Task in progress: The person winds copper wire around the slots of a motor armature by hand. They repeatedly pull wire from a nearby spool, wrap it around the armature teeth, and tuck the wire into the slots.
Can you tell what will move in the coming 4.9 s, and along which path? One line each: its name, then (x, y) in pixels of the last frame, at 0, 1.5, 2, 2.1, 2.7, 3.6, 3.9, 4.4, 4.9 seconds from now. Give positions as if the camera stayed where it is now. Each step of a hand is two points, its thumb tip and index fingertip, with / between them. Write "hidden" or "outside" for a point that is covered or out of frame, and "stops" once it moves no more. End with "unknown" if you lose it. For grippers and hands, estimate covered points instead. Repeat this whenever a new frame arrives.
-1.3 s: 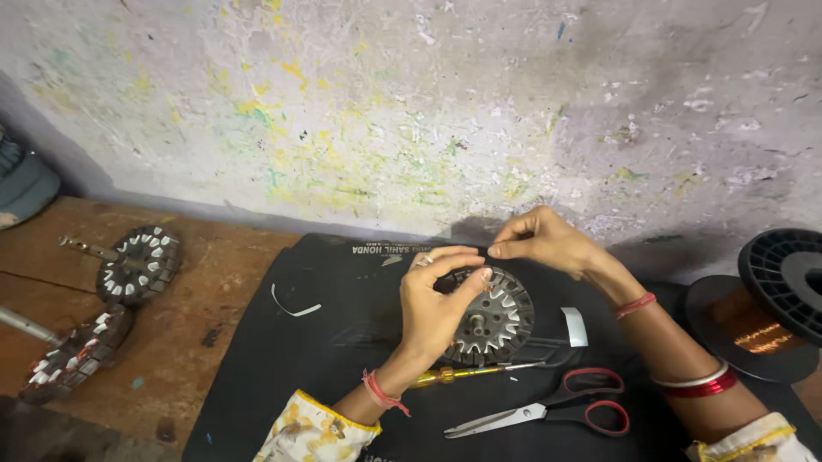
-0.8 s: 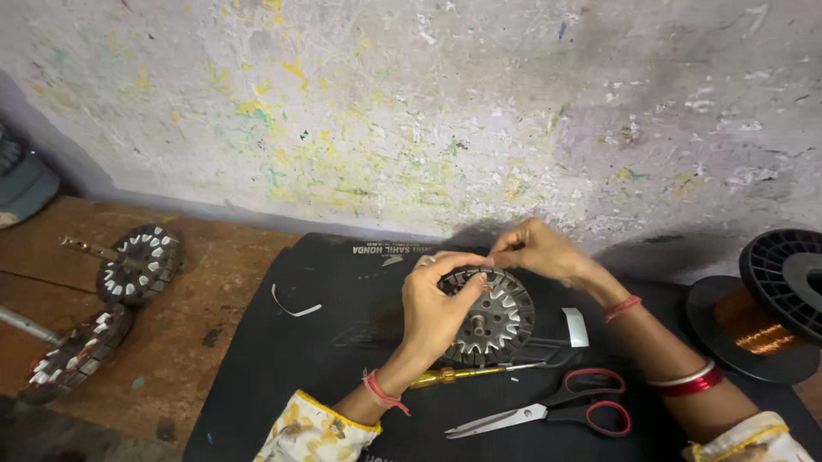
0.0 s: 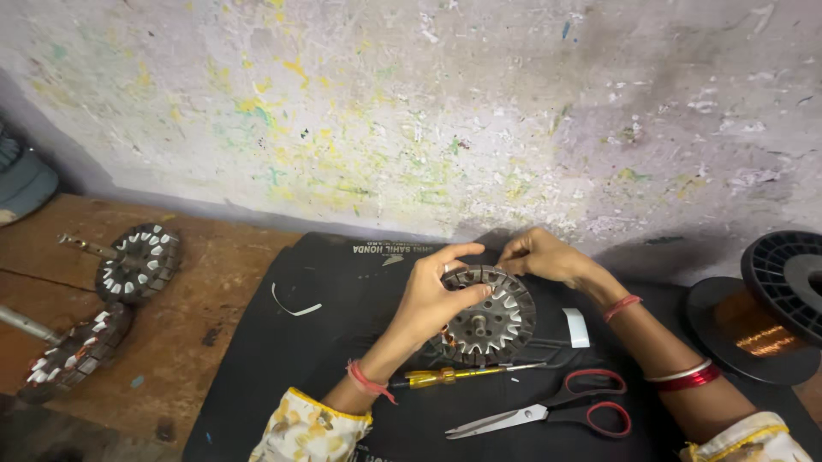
left hand: (486, 293)/(485, 253) (484, 293)/(486, 264) (482, 293)/(481, 283) (484, 292)/(484, 283) (485, 297)/(494, 276) (486, 295)/(490, 264) (485, 296)/(486, 257) (486, 296)/(488, 271) (482, 297)/(486, 278)
right hand: (505, 271)/(501, 271) (493, 303)/(494, 259) (498, 298)/(497, 294) (498, 297)/(501, 294) (511, 285)/(498, 284) (531, 290)/(529, 277) (526, 304)/(519, 293) (527, 286)/(520, 273) (531, 295)/(520, 280)

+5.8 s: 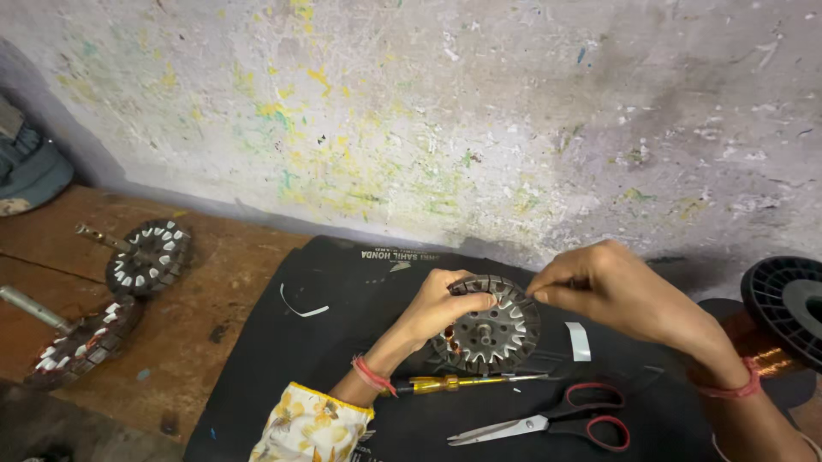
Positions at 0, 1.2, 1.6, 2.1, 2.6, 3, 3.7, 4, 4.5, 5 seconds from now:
left hand: (490, 301)/(493, 296) (525, 348)/(533, 340) (524, 343)/(534, 340) (509, 356)/(526, 352) (486, 308)/(479, 305) (489, 293)/(479, 286) (491, 297)/(491, 278) (490, 277)/(479, 235) (497, 297)/(492, 249) (498, 300)/(498, 261)
right hand: (538, 298)/(529, 283) (659, 267)/(660, 255) (729, 292)/(788, 283) (733, 291)/(786, 250) (538, 358)/(511, 303) (497, 254)/(494, 249) (496, 265)/(495, 264) (505, 268)/(503, 264) (514, 274)/(514, 269) (547, 261)/(542, 257)

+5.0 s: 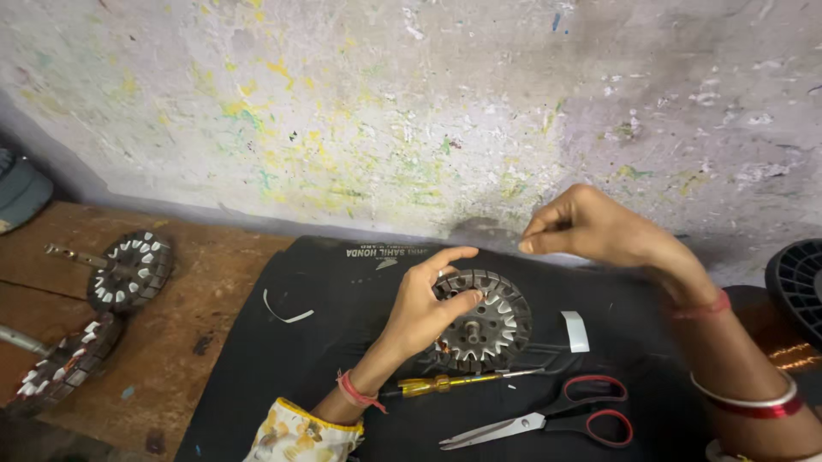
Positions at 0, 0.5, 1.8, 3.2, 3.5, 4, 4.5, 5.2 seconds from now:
black spool of copper wire: (783, 323) (783, 323) (783, 323) (783, 323) (783, 323) (783, 323) (783, 323) (744, 322)
left hand: (479, 296)/(477, 254) (478, 296)/(473, 251) (475, 294)/(460, 299) (482, 297)/(485, 282) (481, 297)/(482, 283) (480, 296)/(475, 273) (472, 297)/(489, 282) (480, 332)/(484, 331)
right hand: (529, 251)/(525, 247) (517, 320)/(503, 313) (481, 271)/(472, 269) (531, 260)/(531, 253) (523, 263)/(520, 257) (503, 322)/(497, 308) (510, 353)/(490, 341) (697, 265)/(768, 271)

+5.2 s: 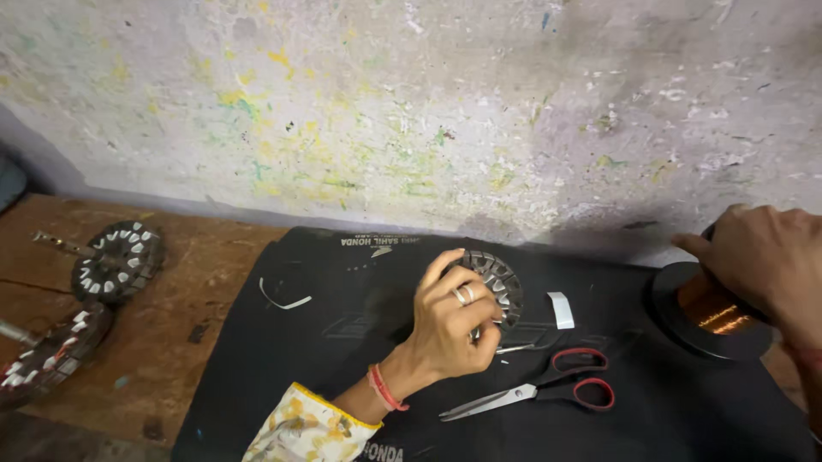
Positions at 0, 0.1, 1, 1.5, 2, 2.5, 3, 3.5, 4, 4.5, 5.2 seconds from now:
black spool of copper wire: (722, 296) (726, 300) (721, 272) (738, 292) stops
left hand: (486, 317)/(491, 316) (486, 312)/(490, 316) (489, 362)/(492, 362) (499, 337)/(498, 338) (472, 288)/(465, 298) (473, 295)/(465, 304) (457, 273)/(453, 246) (477, 279)/(471, 230) (464, 274)/(467, 256) (474, 276)/(476, 244) (472, 282)/(474, 254)
right hand: (677, 246)/(739, 250) (688, 257)/(739, 237) (694, 254)/(751, 204) (607, 340)/(573, 268) (482, 230)/(484, 226) (469, 231)/(472, 232) (486, 245)/(487, 242) (496, 253)/(496, 247) (494, 252)/(494, 247) (492, 257)/(490, 253) (480, 248)/(487, 248)

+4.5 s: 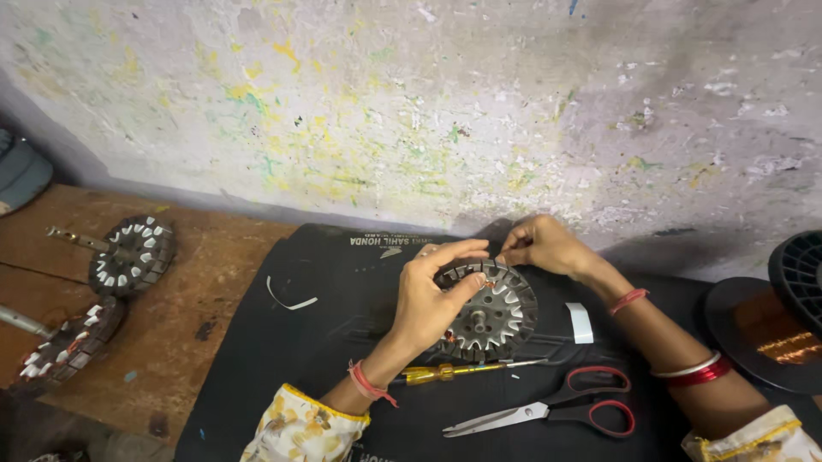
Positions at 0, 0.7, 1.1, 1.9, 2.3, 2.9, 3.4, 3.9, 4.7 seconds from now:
left hand: (479, 280)/(483, 247) (477, 287)/(480, 257) (488, 285)/(484, 256) (490, 283)/(489, 265) (489, 283)/(488, 265) (488, 284)/(485, 259) (487, 289)/(487, 257) (492, 290)/(494, 254) (486, 287)/(484, 283)
right hand: (504, 261)/(503, 256) (493, 251)/(500, 252) (507, 255)/(506, 253) (523, 256)/(489, 220) (525, 274)/(509, 267) (523, 292)/(512, 280) (540, 338)/(525, 332) (532, 363)/(520, 363) (493, 240)/(490, 238)

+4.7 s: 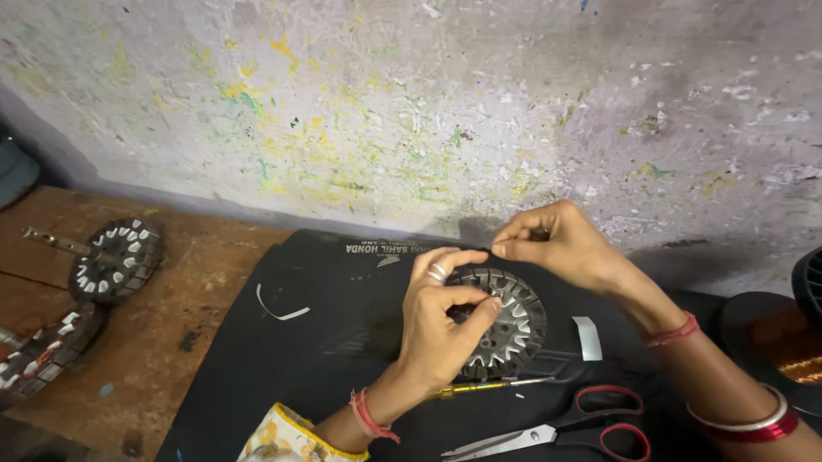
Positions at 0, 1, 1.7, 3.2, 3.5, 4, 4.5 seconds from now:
black spool of copper wire: (789, 341) (789, 341) (789, 341) (789, 341) (789, 341) (789, 341) outside
left hand: (494, 305)/(492, 300) (495, 295)/(464, 258) (497, 296)/(480, 246) (493, 307)/(486, 265) (493, 308)/(493, 269) (500, 331)/(510, 324) (492, 336)/(495, 341)
right hand: (501, 251)/(497, 249) (504, 266)/(495, 263) (509, 286)/(497, 284) (539, 332)/(516, 321) (534, 342)/(516, 331) (535, 344)/(519, 325) (783, 243)/outside

